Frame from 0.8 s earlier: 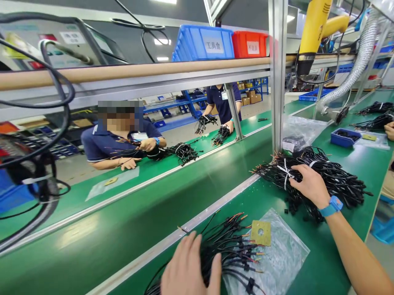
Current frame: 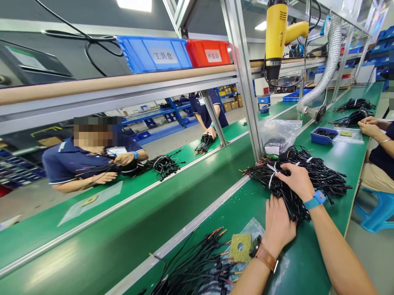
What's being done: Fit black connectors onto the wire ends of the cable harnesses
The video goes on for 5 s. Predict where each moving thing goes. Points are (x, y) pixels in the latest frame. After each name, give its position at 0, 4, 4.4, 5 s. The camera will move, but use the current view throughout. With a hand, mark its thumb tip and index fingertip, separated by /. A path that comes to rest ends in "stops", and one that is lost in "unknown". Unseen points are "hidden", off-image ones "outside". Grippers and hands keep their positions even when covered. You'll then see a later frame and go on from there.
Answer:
black cable bundle with knotted white tie: (277, 179) (245, 209) stops
black cable bundle with white band: (191, 275) (191, 275) (191, 275) outside
left hand: (291, 219)/(285, 197) (259, 220)/(253, 208) (241, 218)/(236, 212) (200, 276)/(196, 261)

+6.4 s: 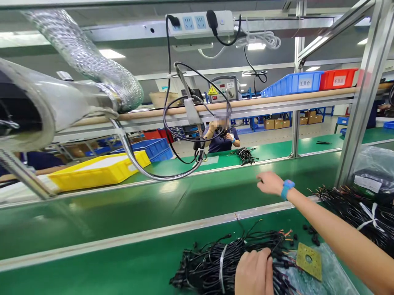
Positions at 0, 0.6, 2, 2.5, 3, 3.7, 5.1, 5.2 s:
black cable bundle with knotted white tie: (369, 221) (369, 221) (361, 211) (295, 166) (270, 145) stops
black cable bundle with white band: (227, 266) (229, 263) (240, 250) (228, 260) (227, 260) (225, 261) (229, 271) (227, 273)
yellow-green square plate with hole: (309, 261) (310, 258) (311, 266) (311, 266) (311, 266) (311, 266) (311, 273) (311, 273)
left hand: (265, 259)/(271, 256) (281, 252)/(284, 254) (254, 236)/(247, 231) (248, 243)/(249, 238) (247, 244)/(248, 237) (254, 235)/(253, 233) (292, 265)/(295, 273) (292, 267)/(295, 275)
right hand: (257, 185)/(259, 184) (307, 238)/(306, 238) (362, 227)/(362, 204) (286, 154)/(286, 159) (256, 172)/(258, 174) (314, 219)/(307, 217) (314, 259)/(319, 267) (316, 257)/(322, 267)

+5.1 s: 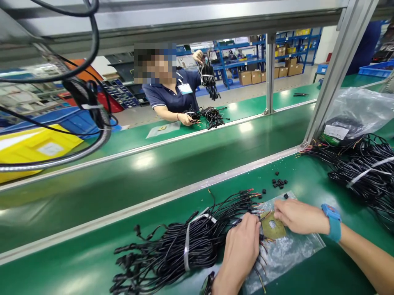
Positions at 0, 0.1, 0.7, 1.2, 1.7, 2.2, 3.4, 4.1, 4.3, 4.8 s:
black cable bundle with white band: (191, 243) (190, 244) (191, 245) (191, 244) (189, 245) (191, 244) hidden (202, 226) (191, 246) (191, 246)
yellow-green square plate with hole: (273, 225) (273, 224) (274, 235) stops
left hand: (256, 223)/(258, 228) (255, 224)/(258, 229) (255, 227)/(259, 235) (258, 225)/(258, 230) (254, 229)/(260, 235) (259, 229)/(261, 236) (297, 201)/(296, 208) (250, 224)/(254, 233) (253, 228)/(256, 234) (255, 227)/(257, 237)
right hand: (276, 213)/(280, 218) (278, 211)/(283, 217) (273, 210)/(277, 216) (270, 211)/(266, 213) (279, 227)/(274, 233) (282, 236)/(281, 241) unknown

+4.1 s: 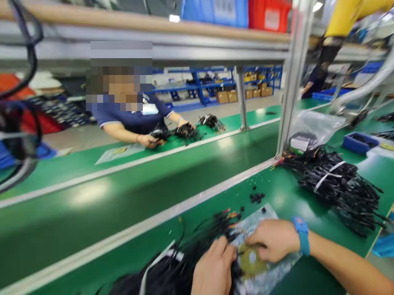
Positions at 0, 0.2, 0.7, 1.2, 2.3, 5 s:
black cable bundle with white band: (169, 270) outside outside outside outside hidden
left hand: (229, 254)/(234, 263) (233, 258)/(236, 265) (235, 256)/(238, 267) (236, 257)/(239, 264) (235, 262)/(241, 270) unknown
right hand: (260, 256)/(256, 255) (264, 252)/(256, 254) (264, 252)/(259, 256) (263, 253)/(256, 255) (269, 247)/(273, 253) (309, 122)/(317, 127)

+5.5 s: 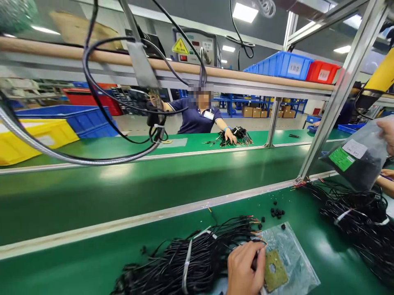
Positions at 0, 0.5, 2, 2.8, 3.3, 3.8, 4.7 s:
black cable bundle with white band: (192, 262) (219, 235) (194, 263) (198, 263) (198, 259) stops
clear bag of black connectors with green label: (360, 157) (320, 175) hidden (320, 183) (322, 178) stops
left hand: (261, 252)/(266, 253) (276, 229)/(274, 220) (270, 191)/(270, 198) (253, 271)/(260, 271) (242, 251)/(253, 237) (238, 247)/(244, 243) (256, 257)/(258, 260)
right hand: (377, 120)/(377, 133) (331, 152)/(345, 164) unknown

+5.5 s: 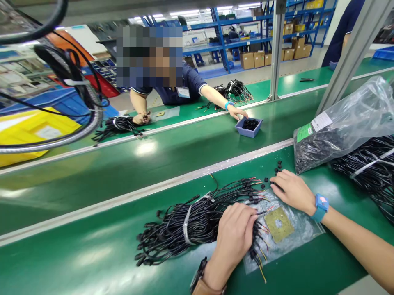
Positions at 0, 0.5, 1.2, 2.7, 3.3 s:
left hand: (253, 216)/(256, 219) (258, 219)/(258, 228) (257, 218)/(259, 222) (250, 215)/(254, 219) (248, 210)/(251, 211)
right hand: (271, 188)/(268, 185) (281, 196)/(282, 202) (275, 202)/(277, 206) (270, 198)/(268, 198) (268, 191)/(263, 189)

